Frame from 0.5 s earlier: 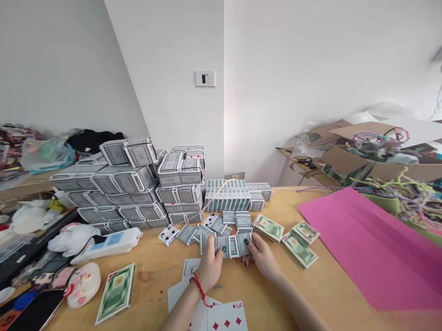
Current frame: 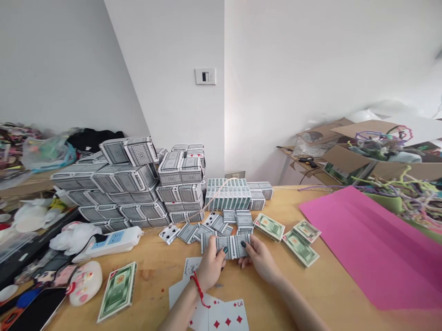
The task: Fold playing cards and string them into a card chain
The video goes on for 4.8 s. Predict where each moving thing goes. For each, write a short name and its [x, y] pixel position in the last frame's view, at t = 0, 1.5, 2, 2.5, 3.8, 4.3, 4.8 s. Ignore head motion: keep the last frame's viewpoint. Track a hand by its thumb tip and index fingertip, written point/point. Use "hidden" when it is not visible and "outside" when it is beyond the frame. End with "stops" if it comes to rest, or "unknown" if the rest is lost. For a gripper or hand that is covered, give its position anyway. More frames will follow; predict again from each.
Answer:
folded playing card chain: [225, 246] [226, 248] [226, 249] [226, 242] [225, 243] [212, 230] [209, 227]
three of diamonds card: [228, 316] [228, 316] [228, 316] [228, 316] [228, 316] [228, 316] [216, 300]
right hand: [242, 241]/[244, 247] [241, 261]/[237, 237] [240, 263]/[235, 239] [237, 253]/[242, 228] [246, 237]/[243, 242] [232, 307]/[228, 287] [234, 311]/[231, 302]

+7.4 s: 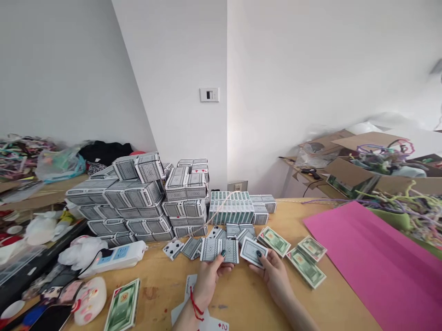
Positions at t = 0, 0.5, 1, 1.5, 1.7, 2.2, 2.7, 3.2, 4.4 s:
folded playing card chain: [220, 250] [218, 250] [218, 250] [221, 252] [221, 252] [221, 252] [224, 254] [225, 255] [225, 260]
three of diamonds card: [253, 253] [248, 255] [248, 256] [249, 259] [248, 259] [248, 259] [251, 257] [251, 258] [249, 262]
left hand: [225, 257]/[226, 257] [224, 255]/[224, 254] [225, 256]/[224, 254] [228, 257]/[227, 255] [228, 257]/[226, 255] [222, 255]/[224, 258] [221, 254]/[220, 258] [220, 255]/[216, 266] [223, 262]/[220, 270]
right hand: [260, 254]/[260, 252] [253, 256]/[253, 258] [254, 256]/[256, 263] [252, 257]/[254, 263] [250, 257]/[253, 264] [250, 255]/[253, 262] [252, 254]/[253, 260] [253, 256]/[254, 262] [248, 260]/[249, 261]

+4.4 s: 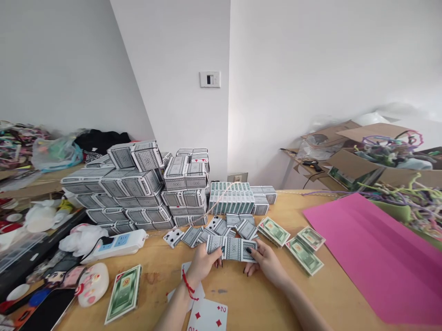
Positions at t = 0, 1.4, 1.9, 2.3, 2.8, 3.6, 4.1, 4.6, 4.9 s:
left hand: [223, 250]/[219, 257] [227, 251]/[224, 254] [227, 251]/[224, 255] [229, 251]/[225, 256] [228, 249]/[225, 252] [228, 250]/[225, 251] [228, 251]/[225, 251] [229, 252]/[227, 250] [229, 251]/[229, 251]
right hand: [248, 248]/[248, 250] [246, 248]/[245, 250] [247, 249]/[245, 250] [246, 248]/[245, 250] [248, 247]/[250, 251] [249, 250]/[256, 252] [249, 251]/[258, 252] [252, 246]/[256, 249] [256, 240]/[252, 246]

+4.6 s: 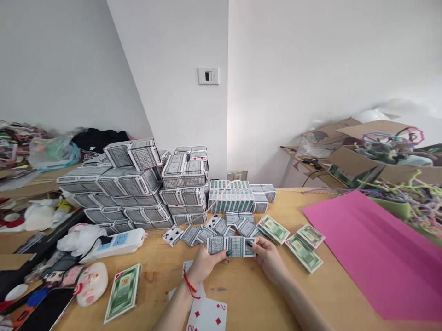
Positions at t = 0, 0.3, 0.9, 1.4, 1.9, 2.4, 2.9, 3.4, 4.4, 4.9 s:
three of diamonds card: [249, 246] [249, 244] [246, 236] [245, 237] [251, 245] [250, 250] [247, 244] [245, 238] hidden hidden
left hand: [229, 251]/[226, 248] [228, 249]/[228, 250] [226, 247]/[227, 249] [233, 256]/[238, 252] [228, 251]/[229, 250] [229, 254]/[228, 247] [230, 249]/[230, 246] [231, 256]/[235, 250] [230, 254]/[232, 258] [229, 248]/[229, 250]
right hand: [251, 245]/[255, 247] [255, 239]/[252, 244] [253, 239]/[249, 234] [246, 248]/[251, 229] [252, 243]/[250, 245] [254, 243]/[250, 250] unknown

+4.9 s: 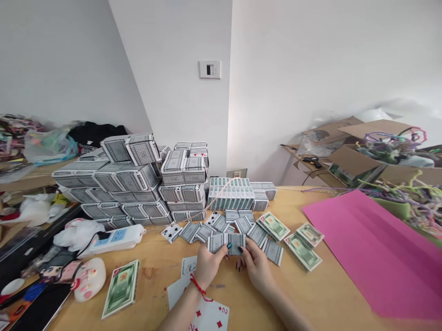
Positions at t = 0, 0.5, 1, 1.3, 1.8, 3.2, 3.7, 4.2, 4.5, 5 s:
folded playing card chain: [227, 244] [227, 243] [232, 253] [227, 240] [217, 233] [212, 234] [217, 232] stops
folded playing card link: [257, 234] [257, 234] [257, 234] [257, 234] [255, 236] [245, 234] [241, 238] [242, 237] [241, 239] [239, 240]
left hand: [228, 246]/[228, 247] [228, 244]/[227, 241] [229, 248]/[232, 235] [230, 254]/[234, 240] [209, 232]/[226, 234] [217, 235]/[218, 228] [216, 237]/[215, 225] [219, 243]/[214, 223] stops
right hand: [241, 248]/[239, 250] [247, 243]/[244, 252] [234, 269]/[234, 271] [237, 263]/[237, 265] [252, 241]/[256, 228] [252, 240]/[250, 235] [246, 246]/[245, 240] [247, 243]/[246, 236] [245, 246]/[244, 238] [245, 247]/[243, 240]

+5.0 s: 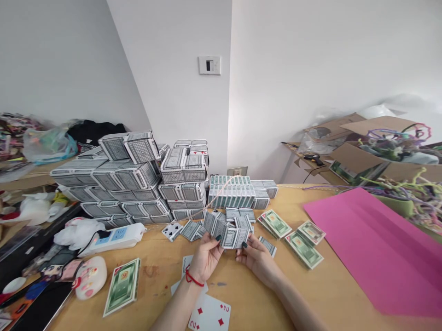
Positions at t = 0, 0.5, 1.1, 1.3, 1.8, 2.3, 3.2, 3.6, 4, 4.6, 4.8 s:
folded playing card chain: [221, 231] [225, 231] [227, 235] [228, 235] [234, 246] [236, 248] [221, 228] [219, 227] [218, 226] [221, 228] [222, 229]
two of diamonds card: [211, 313] [211, 313] [211, 313] [211, 313] [211, 313] [211, 313] [211, 313] [208, 308] [218, 296] [250, 237] [246, 240]
folded playing card link: [240, 238] [244, 240] [248, 241] [248, 241] [246, 247] [245, 248] hidden hidden hidden hidden hidden
left hand: [220, 240]/[216, 225] [231, 245]/[228, 237] [234, 247]/[232, 236] [234, 247]/[233, 236] [232, 248]/[233, 234] [233, 251]/[235, 233] [215, 231]/[225, 226] [212, 231]/[220, 224] [211, 229]/[220, 225] [213, 229]/[223, 228] [213, 229]/[223, 229]
right hand: [246, 245]/[244, 238] [238, 249]/[242, 233] [240, 252]/[241, 237] [239, 253]/[241, 237] [237, 257]/[240, 232] [236, 260]/[238, 235] [234, 255]/[242, 253] outside/[208, 291] [223, 307]/[225, 292] [249, 244]/[246, 242] [252, 245]/[250, 243]

